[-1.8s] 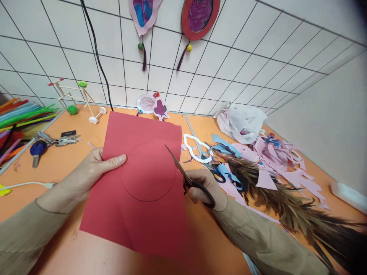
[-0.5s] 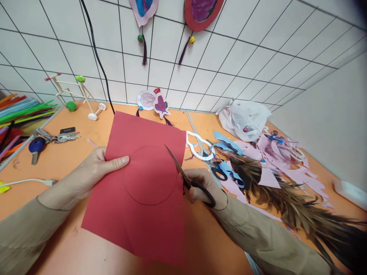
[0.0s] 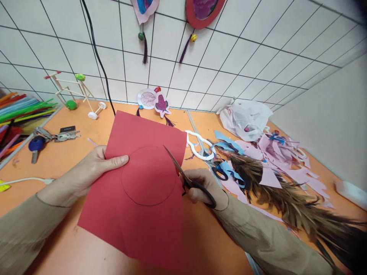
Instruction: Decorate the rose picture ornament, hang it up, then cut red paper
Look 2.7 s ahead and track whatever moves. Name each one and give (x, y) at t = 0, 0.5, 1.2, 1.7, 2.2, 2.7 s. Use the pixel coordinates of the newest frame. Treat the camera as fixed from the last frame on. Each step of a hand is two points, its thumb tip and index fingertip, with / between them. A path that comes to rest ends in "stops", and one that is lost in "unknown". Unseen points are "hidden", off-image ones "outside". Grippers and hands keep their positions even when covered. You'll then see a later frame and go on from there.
red paper sheet: (141, 186) (140, 187) (139, 189) (138, 191) (131, 192) (127, 186)
black-handled scissors: (187, 181) (187, 182) (187, 184) (187, 185) (185, 187) (180, 187)
left hand: (130, 160)/(135, 153) (130, 161)/(135, 154) (130, 161)/(135, 156) (129, 161)/(134, 155) (126, 161)/(131, 156) (124, 163)/(125, 150)
right hand: (187, 194)/(180, 192) (186, 195)/(180, 192) (187, 198)/(178, 193) (186, 202)/(180, 195) (185, 205)/(180, 197) (186, 210)/(177, 195)

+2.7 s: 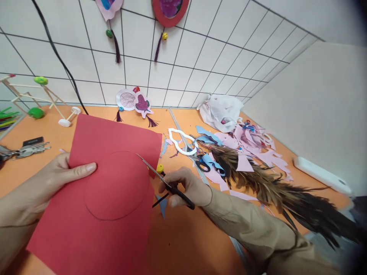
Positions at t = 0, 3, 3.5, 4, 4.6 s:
red paper sheet: (106, 197) hidden hidden hidden (134, 220)
black-handled scissors: (166, 186) (177, 175) stops
white four-lobed flower frame: hidden hidden (274, 129) (233, 139) (192, 167)
pink cut-out paper scrap: (251, 138) (253, 138) (261, 124) (237, 138) hidden
right hand: (167, 211)/(161, 196) (262, 137)/(263, 135) (283, 119)/(261, 121) (237, 136)/(235, 132) (212, 174)/(185, 161)

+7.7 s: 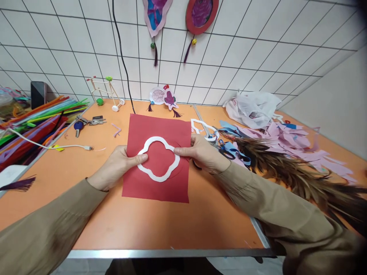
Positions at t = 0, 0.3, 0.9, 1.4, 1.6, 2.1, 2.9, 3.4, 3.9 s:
red paper sheet: (158, 158) (158, 160) (158, 160) (158, 160) (158, 160) (155, 157) (153, 151) stops
left hand: (149, 156)/(152, 150) (148, 154)/(154, 152) (149, 157)/(153, 152) (149, 157)/(154, 149) (149, 157)/(154, 150) (148, 153)/(151, 147) (143, 147)/(147, 138) (144, 150)/(148, 139) (144, 151)/(148, 140)

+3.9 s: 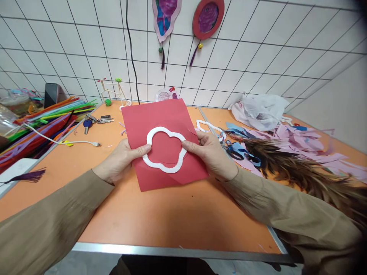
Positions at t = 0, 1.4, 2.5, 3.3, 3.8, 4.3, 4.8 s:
left hand: (153, 145)/(157, 135) (154, 148)/(157, 140) (154, 145)/(155, 136) (154, 150)/(158, 145) (152, 145)/(158, 141) (153, 146)/(158, 137) (155, 147)/(155, 140)
right hand: (181, 141)/(176, 138) (196, 124)/(190, 124) (179, 149)/(171, 138) (178, 146)/(174, 140) (178, 150)/(174, 144) (178, 150)/(173, 143) (194, 132)/(187, 122)

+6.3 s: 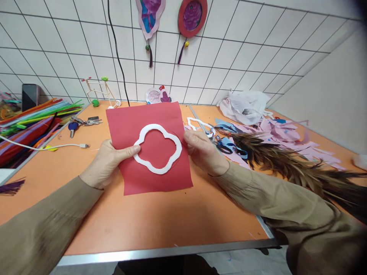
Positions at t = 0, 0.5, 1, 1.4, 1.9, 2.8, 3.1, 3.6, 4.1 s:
red paper sheet: (150, 148) (149, 146) (150, 145) (153, 151) (149, 151) (149, 153) (150, 153) (151, 158) (151, 165)
white four-lobed flower frame: (158, 149) (155, 146) (156, 145) (155, 147) (154, 149) (156, 153) (156, 153) (159, 158) (158, 160)
left hand: (146, 145)/(142, 136) (144, 143)/(141, 135) (142, 142)/(141, 127) (139, 142)/(139, 128) (142, 139)/(139, 127) (143, 142)/(138, 124) (143, 142)/(139, 128) (147, 147)/(146, 137) (145, 145)/(146, 139)
right hand: (180, 133)/(180, 150) (170, 147)/(172, 146) (172, 145)/(177, 149) (170, 148)/(177, 150) (170, 153)/(166, 145) (175, 147)/(177, 155) (174, 147)/(175, 156) (171, 144)/(167, 147) (194, 112)/(170, 139)

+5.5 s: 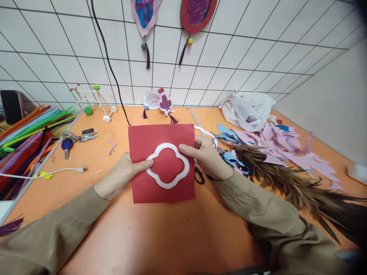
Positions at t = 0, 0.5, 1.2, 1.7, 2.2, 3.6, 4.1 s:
red paper sheet: (163, 163) (161, 164) (166, 164) (163, 168) (163, 167) (156, 166) (135, 144)
white four-lobed flower frame: (167, 165) (166, 165) (169, 166) (167, 165) (166, 167) (160, 163) (142, 142)
left hand: (156, 160)/(158, 150) (154, 162)/(156, 151) (156, 166)/(157, 149) (155, 164)/(156, 152) (152, 161)/(155, 151) (150, 157)/(152, 151) (134, 141)/(131, 133)
right hand: (177, 147)/(175, 149) (176, 158)/(174, 156) (177, 159)/(180, 158) (175, 156)/(193, 159) (173, 157)/(187, 161) (172, 154)/(174, 156) unknown

